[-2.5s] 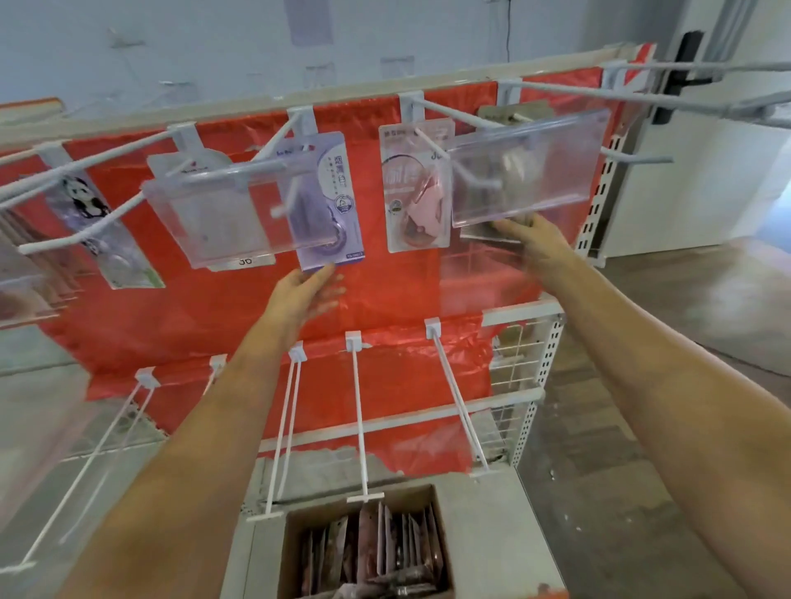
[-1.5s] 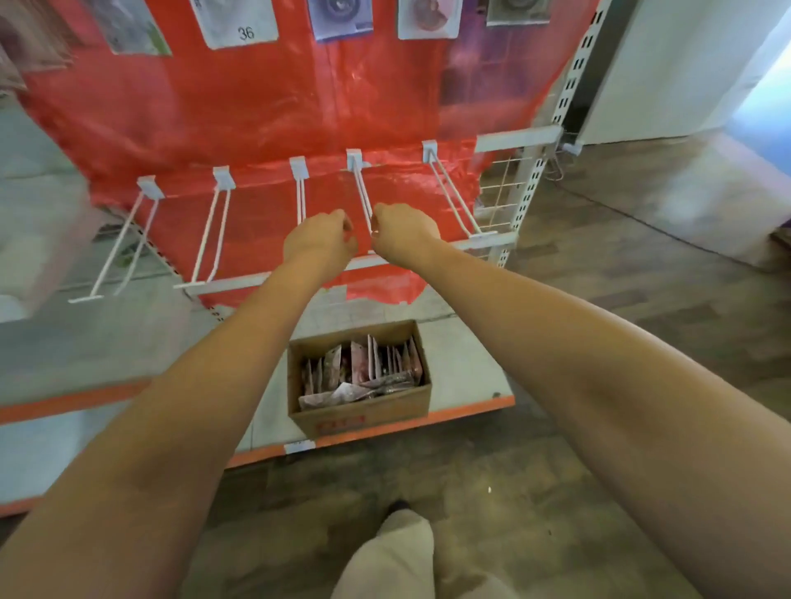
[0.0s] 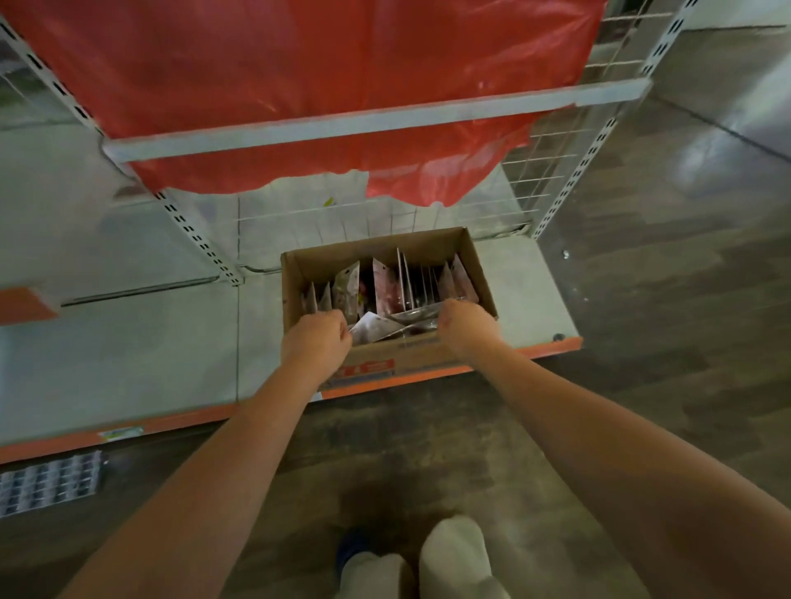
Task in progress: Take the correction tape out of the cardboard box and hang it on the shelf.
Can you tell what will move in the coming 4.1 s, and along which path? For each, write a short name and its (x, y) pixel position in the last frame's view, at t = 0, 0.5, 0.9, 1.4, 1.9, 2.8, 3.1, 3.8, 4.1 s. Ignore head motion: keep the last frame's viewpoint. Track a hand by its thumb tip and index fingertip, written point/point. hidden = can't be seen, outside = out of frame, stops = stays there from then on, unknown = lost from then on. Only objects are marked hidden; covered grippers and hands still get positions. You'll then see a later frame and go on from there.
pink 30m correction tape pack: (386, 288) (386, 288) (386, 284) (385, 277) (372, 270) (353, 284) (351, 304) (249, 339) hidden
olive-grey correction tape pack: hidden hidden hidden (409, 277) (420, 256) (419, 267) (427, 287) hidden hidden
left hand: (347, 325)/(344, 326) (373, 287)/(371, 298) (379, 291)/(374, 299) (383, 291)/(375, 281) (364, 267)/(371, 271) (357, 287)/(360, 279) (359, 313)/(359, 297) unknown
right hand: (446, 319)/(443, 317) (419, 282)/(422, 292) (407, 280)/(414, 284) (401, 292)/(408, 295) (415, 263)/(417, 258) (408, 280)/(411, 274) (417, 308)/(418, 299) unknown

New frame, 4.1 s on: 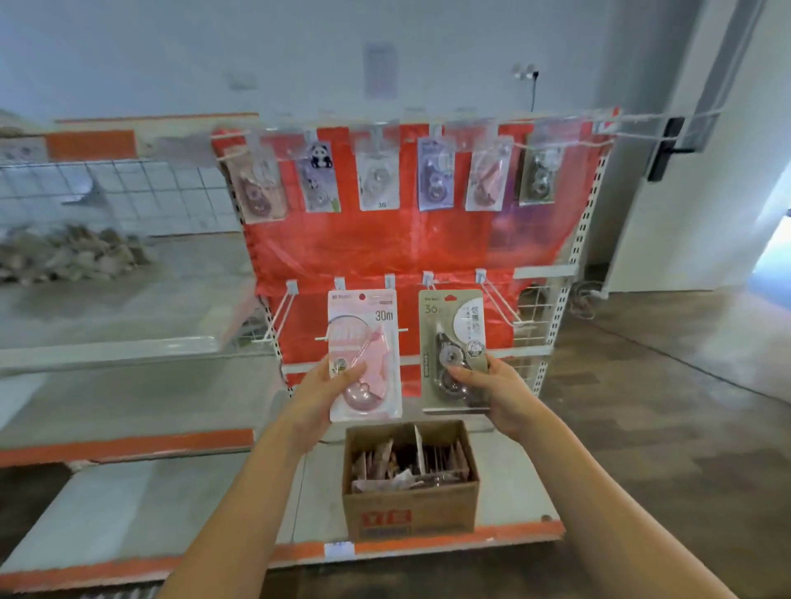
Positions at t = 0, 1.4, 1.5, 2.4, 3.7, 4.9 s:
pink 30m correction tape pack: (363, 353) (521, 212) (527, 206) (543, 183) (519, 188) (489, 164)
olive-grey correction tape pack: (452, 350) (594, 210) (600, 200) (597, 182) (575, 183) (541, 161)
left hand: (377, 370)/(372, 351) (525, 222)/(522, 213) (531, 216)/(527, 206) (553, 194)/(545, 182) (531, 195)/(524, 192) (503, 184)/(487, 183)
right hand: (445, 375)/(444, 358) (598, 220)/(585, 217) (605, 209)/(592, 207) (610, 198)/(600, 188) (580, 196)/(576, 188) (535, 178)/(539, 175)

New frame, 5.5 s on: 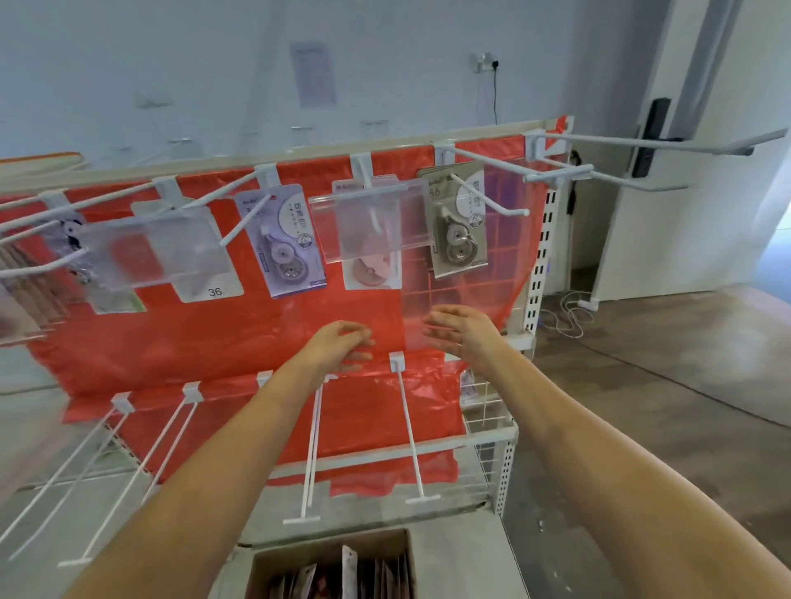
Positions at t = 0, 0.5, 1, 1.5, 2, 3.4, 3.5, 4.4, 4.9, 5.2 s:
peach 36 correction tape pack: hidden hidden hidden hidden hidden (386, 598) (388, 594) (386, 586) (389, 581) (391, 578)
left hand: (371, 330)/(371, 326) (351, 397)/(344, 385) (251, 476)/(247, 452) outside outside outside outside (282, 592)/(276, 598) (296, 589)/(295, 590) (296, 593)/outside
right hand: (429, 316)/(430, 310) (379, 392)/(374, 387) (318, 449)/(326, 436) outside/(263, 592) outside (384, 583)/(391, 574) (387, 579)/(393, 567) (385, 564)/(390, 580) (387, 569)/(390, 559) (390, 577)/(395, 567)

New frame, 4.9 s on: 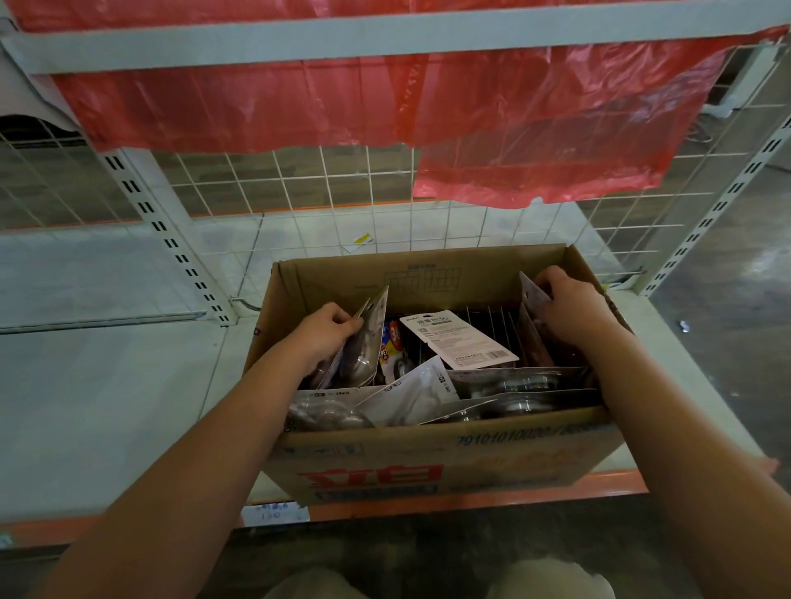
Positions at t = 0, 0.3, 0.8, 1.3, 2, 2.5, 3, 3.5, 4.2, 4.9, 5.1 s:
peach 36 correction tape pack: (342, 346) (344, 344) (344, 336) (369, 313) (343, 232) hidden hidden hidden hidden hidden hidden
peach 36 correction tape pack: (538, 316) (537, 314) (549, 303) (504, 298) (521, 232) outside hidden hidden hidden hidden hidden
left hand: (360, 315)/(356, 323) (361, 321)/(345, 342) (361, 303)/(359, 316) (372, 303)/(380, 284) (341, 217)/(351, 217) (234, 119)/(300, 154) unknown
right hand: (539, 295)/(539, 283) (539, 310)/(543, 300) (522, 293)/(521, 279) (496, 299)/(483, 281) (512, 236)/(492, 223) outside/(728, 187) unknown

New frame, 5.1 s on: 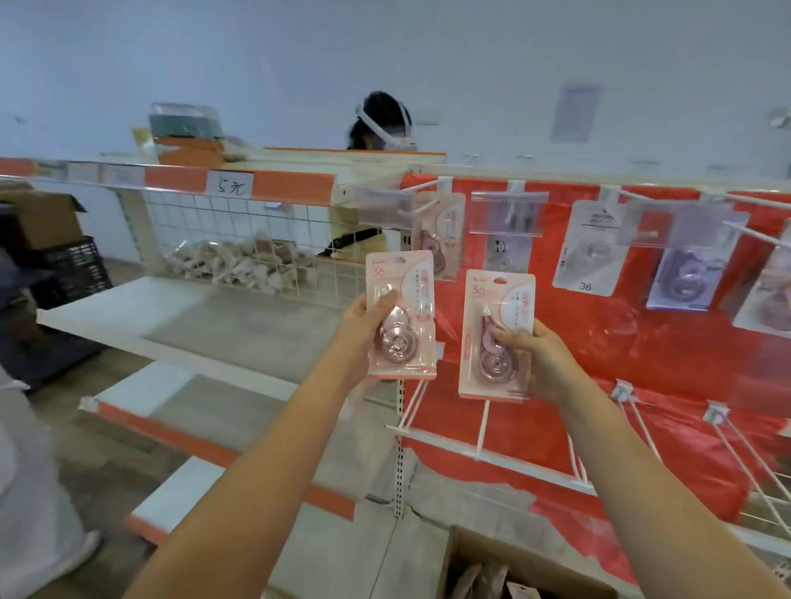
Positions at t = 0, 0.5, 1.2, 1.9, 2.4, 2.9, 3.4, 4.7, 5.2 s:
peach 36 correction tape pack: (400, 314) (396, 277) (392, 265) (396, 271) (413, 250) (426, 244) (423, 240) hidden hidden
peach 36 correction tape pack: (497, 335) (461, 313) (462, 335) (448, 347) (452, 337) (450, 320) (432, 305) (408, 262) (423, 243)
left hand: (400, 295)/(399, 293) (390, 265)/(397, 256) (386, 250)/(389, 245) (395, 252)/(396, 249) (414, 236)/(415, 241) (427, 237)/(427, 237) (423, 258)/(415, 262) (387, 334)/(383, 332) (394, 350)/(391, 351)
right hand: (488, 338)/(485, 315) (452, 316)/(452, 295) (451, 339)/(456, 316) (433, 351)/(446, 331) (440, 339)/(451, 319) (438, 323)/(449, 303) (422, 309)/(431, 287) (393, 265)/(399, 259) (416, 245)/(420, 242)

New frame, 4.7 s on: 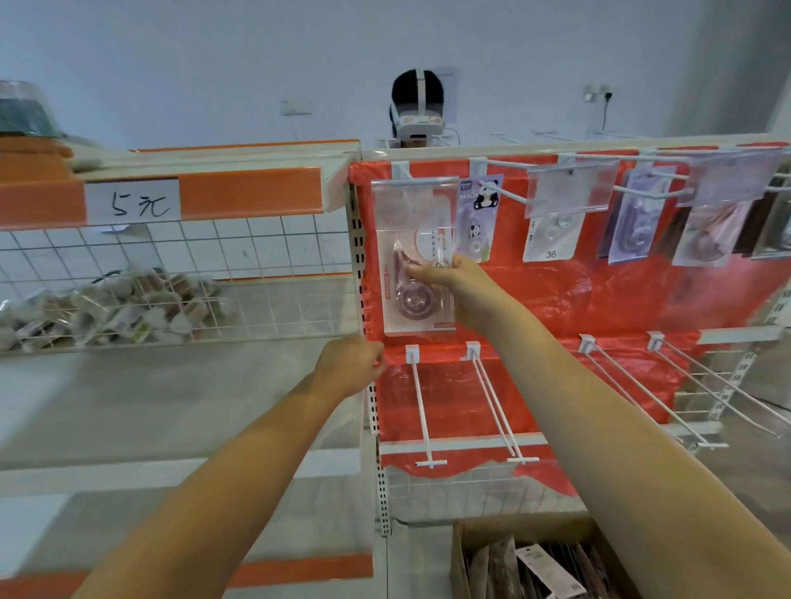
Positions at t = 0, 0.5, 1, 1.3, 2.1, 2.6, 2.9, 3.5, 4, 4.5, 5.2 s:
peach 36 correction tape pack: (417, 266) (409, 240) (406, 241) (404, 233) (404, 233) (404, 233) (404, 233) hidden hidden hidden hidden
left hand: (389, 354)/(377, 353) (390, 369)/(384, 371) (384, 384)/(378, 385) (393, 379)/(386, 377) (541, 338)/(528, 328) (602, 432)/(584, 423) (599, 499)/(583, 494) (551, 582)/(533, 578) (510, 577)/(503, 584) (489, 556)/(477, 558) (483, 568)/(475, 557)
right hand: (404, 272)/(403, 264) (403, 243)/(406, 238) (400, 247)/(399, 249) (422, 298)/(421, 294) (623, 343)/(619, 334) (706, 436)/(690, 428) (693, 503)/(678, 498) (658, 591)/(654, 594) (618, 564)/(616, 571) (586, 557)/(586, 549) (582, 561)/(582, 542)

